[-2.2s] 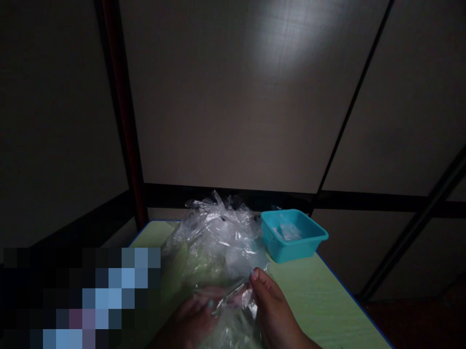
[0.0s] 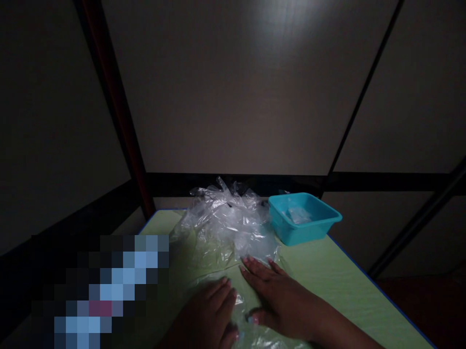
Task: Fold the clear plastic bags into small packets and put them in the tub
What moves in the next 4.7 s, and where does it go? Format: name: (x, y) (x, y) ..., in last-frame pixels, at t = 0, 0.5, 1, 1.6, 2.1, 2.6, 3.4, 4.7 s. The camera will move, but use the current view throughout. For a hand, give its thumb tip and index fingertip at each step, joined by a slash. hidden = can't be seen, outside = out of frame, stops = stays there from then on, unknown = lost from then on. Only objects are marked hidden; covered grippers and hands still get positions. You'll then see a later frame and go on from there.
clear plastic bag: (239, 308) (239, 312) (236, 317) (237, 317) (235, 318) (241, 317) (238, 315) (241, 321)
left hand: (231, 333)/(243, 299) (221, 308)/(223, 276) (218, 300)/(219, 274) (209, 287)/(214, 279) (202, 269)/(206, 262) (228, 319)/(242, 312) (217, 289)/(218, 270) outside/(237, 284)
right hand: (255, 327)/(241, 268) outside/(242, 273) outside/(243, 273) outside/(243, 274) outside/(243, 277) outside/(243, 277) outside/(242, 277) (263, 332)/(242, 292)

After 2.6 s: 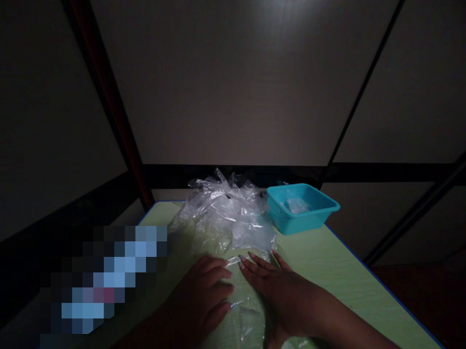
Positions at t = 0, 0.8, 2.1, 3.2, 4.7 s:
left hand: (225, 302)/(238, 296) (214, 275)/(216, 258) (226, 345)/(234, 270) (223, 297)/(234, 270) (225, 302)/(235, 277)
right hand: outside/(240, 264) outside/(239, 263) (257, 314)/(239, 278) outside outside/(238, 262)

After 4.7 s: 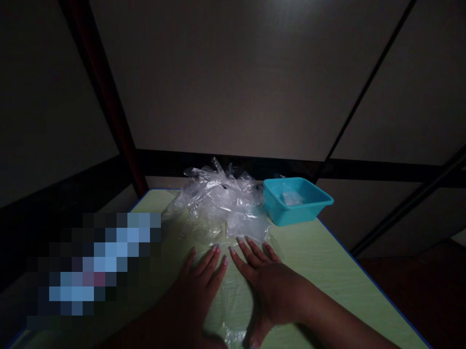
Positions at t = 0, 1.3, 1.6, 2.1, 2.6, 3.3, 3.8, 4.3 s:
left hand: (217, 286)/(228, 264) (219, 284)/(229, 270) (214, 283)/(215, 250) (199, 266)/(205, 251) (187, 251)/(197, 236) (229, 331)/(237, 263) (208, 264)/(211, 233) (211, 283)/(213, 237)
right hand: outside/(232, 250) outside/(223, 252) outside/(225, 254) outside/(228, 258) outside/(228, 258) (254, 338)/(228, 260) (256, 348)/(229, 258) unknown

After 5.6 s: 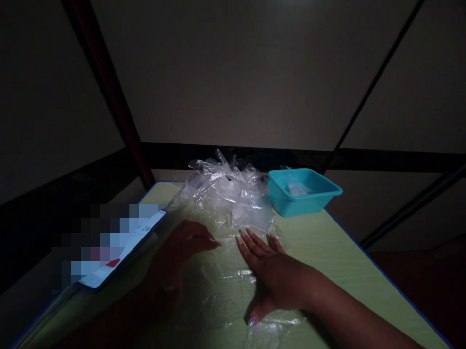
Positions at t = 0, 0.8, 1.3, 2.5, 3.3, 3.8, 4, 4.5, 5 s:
clear plastic bag: (229, 281) (235, 281) (233, 283) (230, 288) (231, 288) (233, 290) (232, 289) (231, 296) (226, 299)
left hand: (203, 253)/(215, 242) (225, 323)/(232, 254) (215, 292)/(230, 251) (215, 311)/(205, 328) (217, 297)/(194, 308) (218, 316)/(201, 298) (211, 312)/(198, 305) (208, 295)/(189, 299) (184, 295)/(183, 288)
right hand: (251, 332)/(239, 239) (255, 340)/(239, 238) (255, 338)/(241, 238) (255, 335)/(240, 239) (255, 336)/(239, 239) (255, 333)/(238, 237) stops

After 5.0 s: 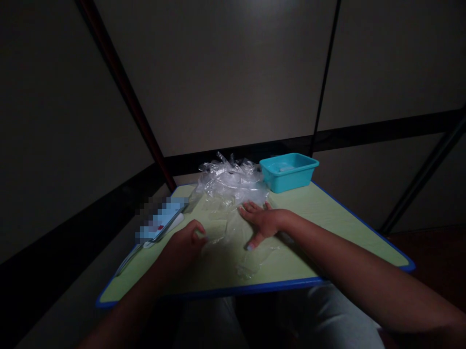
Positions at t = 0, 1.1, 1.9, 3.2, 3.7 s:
clear plastic bag: (232, 240) (251, 238) (251, 235) (243, 233) (236, 231)
left hand: (204, 237)/(203, 235) (254, 290)/(255, 244) (250, 240)/(247, 250) (241, 248)/(252, 224) (225, 216)/(227, 207)
right hand: (249, 253)/(239, 207) (277, 245)/(269, 215) (290, 302)/(272, 240) (273, 265)/(253, 240) (241, 203)/(238, 205)

